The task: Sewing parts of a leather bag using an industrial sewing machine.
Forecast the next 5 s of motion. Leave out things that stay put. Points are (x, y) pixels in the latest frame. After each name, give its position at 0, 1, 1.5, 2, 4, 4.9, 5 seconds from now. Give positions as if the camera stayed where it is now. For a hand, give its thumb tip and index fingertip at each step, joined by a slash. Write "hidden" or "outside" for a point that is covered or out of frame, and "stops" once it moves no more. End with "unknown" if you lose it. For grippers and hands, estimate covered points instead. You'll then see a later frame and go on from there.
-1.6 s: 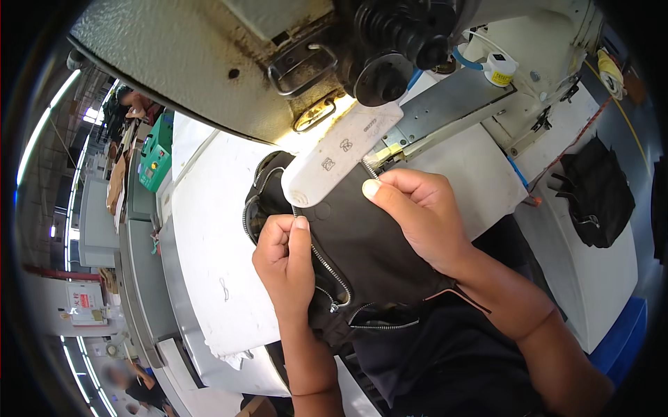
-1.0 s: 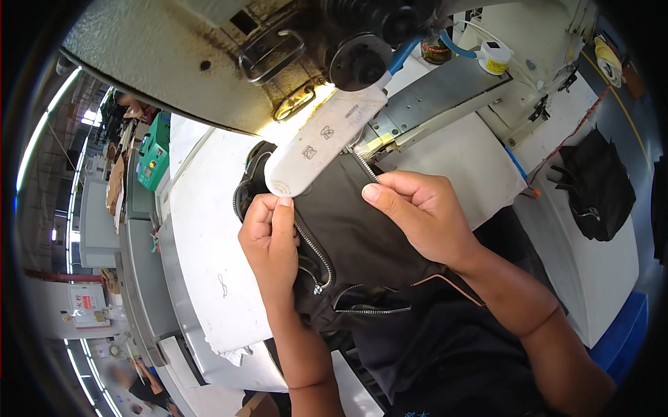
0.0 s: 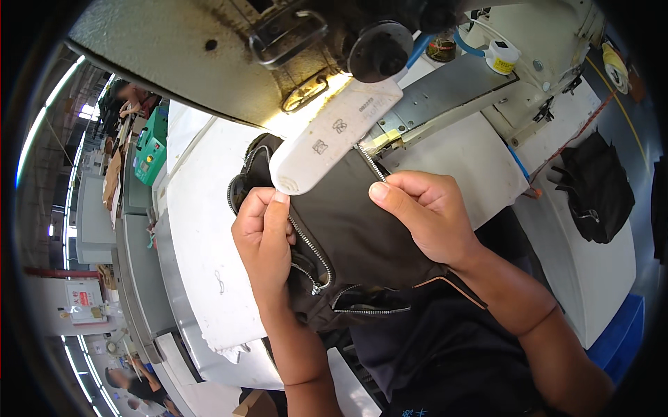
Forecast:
dark zippered bag with plaid lining: (336, 231) (334, 196) (339, 209) (334, 216) (323, 195) (295, 224) (291, 224)
left hand: (279, 192)/(289, 201) (373, 255)/(365, 235) (431, 287)/(404, 260) (336, 245)/(433, 246) (388, 240)/(378, 206) (383, 219)/(372, 184) (379, 211)/(367, 179)
right hand: (375, 188)/(379, 213) (388, 241)/(399, 220) (407, 226)/(393, 220) (394, 228)/(386, 222) (396, 236)/(393, 230) (383, 208)/(376, 215) (380, 200)/(373, 207)

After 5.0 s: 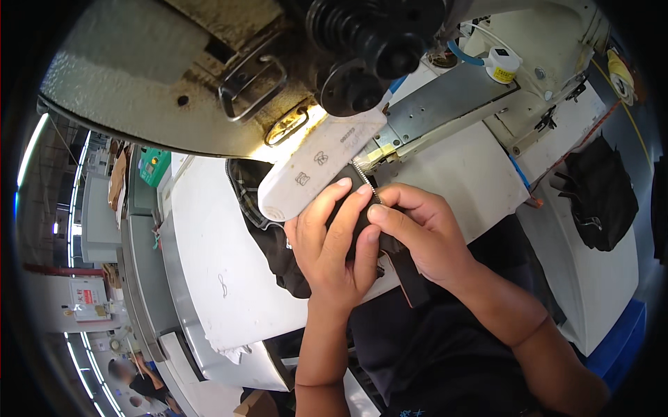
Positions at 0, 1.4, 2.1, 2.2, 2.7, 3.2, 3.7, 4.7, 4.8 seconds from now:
dark zippered bag with plaid lining: (287, 235) (301, 204) (363, 225) (358, 224) (327, 192) (370, 219) (390, 219) stops
left hand: (373, 223)/(361, 191) (360, 206)/(350, 190) (334, 191)/(338, 203) (347, 190)/(343, 203) (381, 214)/(361, 188) (372, 210)/(355, 192) (369, 229)/(365, 190) (365, 189)/(360, 197) (356, 188)/(356, 196)
right hand: (374, 212)/(367, 219) (379, 193)/(376, 191) (393, 199)/(402, 190) (390, 201)/(396, 191) (394, 195)/(393, 183) (395, 186)/(410, 183) (390, 168)/(411, 166) (383, 165)/(402, 161) (381, 165)/(403, 161)

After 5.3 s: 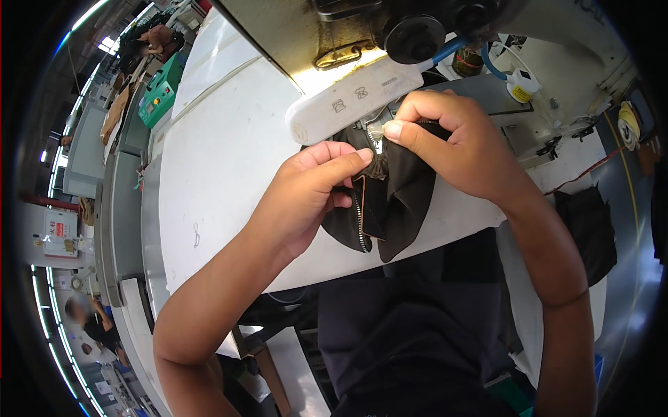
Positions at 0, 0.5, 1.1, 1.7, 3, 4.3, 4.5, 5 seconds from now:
dark zippered bag with plaid lining: (388, 193) (382, 189) (385, 176) (402, 166) (398, 177) (394, 176) (395, 172) (398, 169)
left hand: (365, 151)/(362, 160) (362, 146)/(361, 152) (361, 183)/(366, 144) (355, 180)/(371, 146) (359, 155)/(354, 148) (370, 150)/(366, 145) (356, 179)/(365, 150) (356, 174)/(373, 145)
right hand: (389, 132)/(414, 140) (390, 124)/(407, 134) (415, 141)/(424, 138) (413, 105)/(412, 104) (395, 119)/(392, 124) (392, 109)/(385, 110) (387, 112)/(383, 109) (395, 113)/(414, 117)

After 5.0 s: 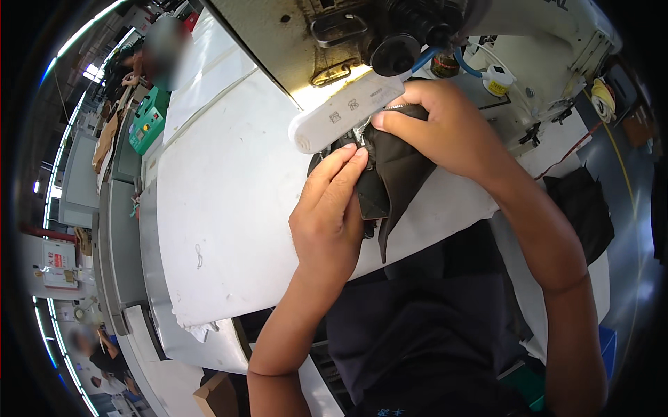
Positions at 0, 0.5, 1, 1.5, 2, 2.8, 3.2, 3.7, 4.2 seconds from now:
dark zippered bag with plaid lining: (388, 172) (392, 170) (393, 168) (394, 169) (392, 167) (380, 177) (370, 185) (375, 183) (374, 181)
left hand: (350, 181)/(363, 151) (356, 187)/(362, 150) (356, 179)/(364, 142) (355, 181)/(360, 150) (345, 178)/(355, 144) (350, 172)/(331, 139) (342, 155)/(335, 141) (335, 143)/(330, 135) (332, 142)/(326, 136)
right hand: (381, 120)/(399, 121) (375, 115)/(383, 112) (374, 108)/(376, 100) (375, 106)/(378, 97) (375, 103)/(378, 93) (389, 134)/(398, 134) (383, 152)/(395, 154) (375, 133)/(394, 140) (378, 127)/(397, 138)

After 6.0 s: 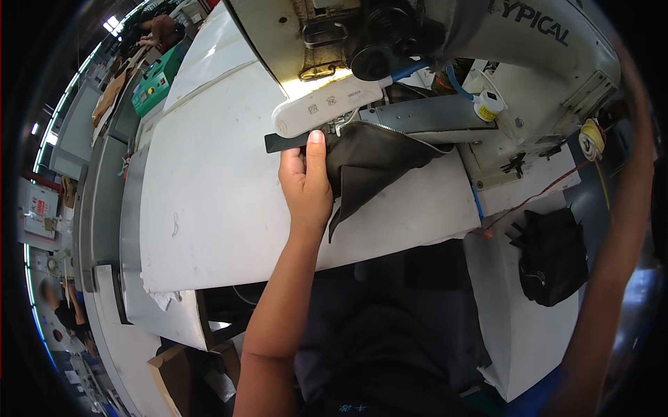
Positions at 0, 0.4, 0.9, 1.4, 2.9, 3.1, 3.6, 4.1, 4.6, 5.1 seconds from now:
dark zippered bag with plaid lining: (371, 156) (375, 150) (341, 168) (287, 178) (283, 184) (280, 183) (277, 183) (280, 185) (281, 184) (279, 190)
blue-handled thread snips: hidden hidden hidden hidden (382, 221) (322, 216) (317, 212) (320, 215) (312, 216) (475, 185)
left hand: (318, 133)/(325, 125) (324, 132)/(322, 118) (285, 167)/(283, 151) (238, 216)/(230, 201) (282, 231)/(261, 220) (280, 231)/(258, 224) (276, 235)/(255, 229) (277, 239)/(256, 234) (278, 241)/(256, 237) (266, 250)/(244, 236)

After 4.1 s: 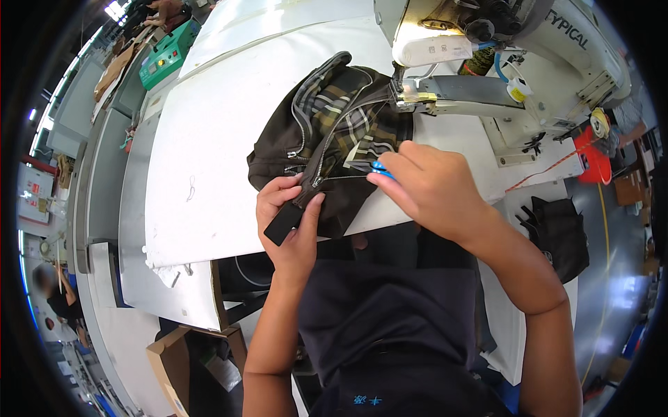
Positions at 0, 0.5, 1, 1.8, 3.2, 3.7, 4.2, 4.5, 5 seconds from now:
dark zippered bag with plaid lining: (329, 141) (328, 141) (326, 147) (209, 184) (115, 184) (252, 183) (277, 183) (273, 180) (271, 195)
blue-handled thread snips: (376, 168) (365, 170) (497, 161) hidden hidden hidden hidden hidden hidden
flat dark leather panel: hidden hidden hidden hidden (226, 231) (345, 194) (355, 210) (335, 143) hidden
left hand: (319, 198)/(300, 190) (319, 200)/(298, 194) (306, 209)/(286, 192) (120, 167)/(117, 158) (55, 272)/(46, 267) (327, 294)/(308, 228) (342, 207)/(336, 171) (306, 256)/(299, 217) (248, 215)/(257, 209)
right hand: (377, 185)/(388, 169) (370, 183)/(386, 174) (501, 164)/(505, 144) (493, 163)/(493, 153) (282, 157)/(267, 158) (346, 191)/(346, 197) (346, 184)/(342, 169) (332, 179)/(335, 158) (304, 179)/(302, 154)

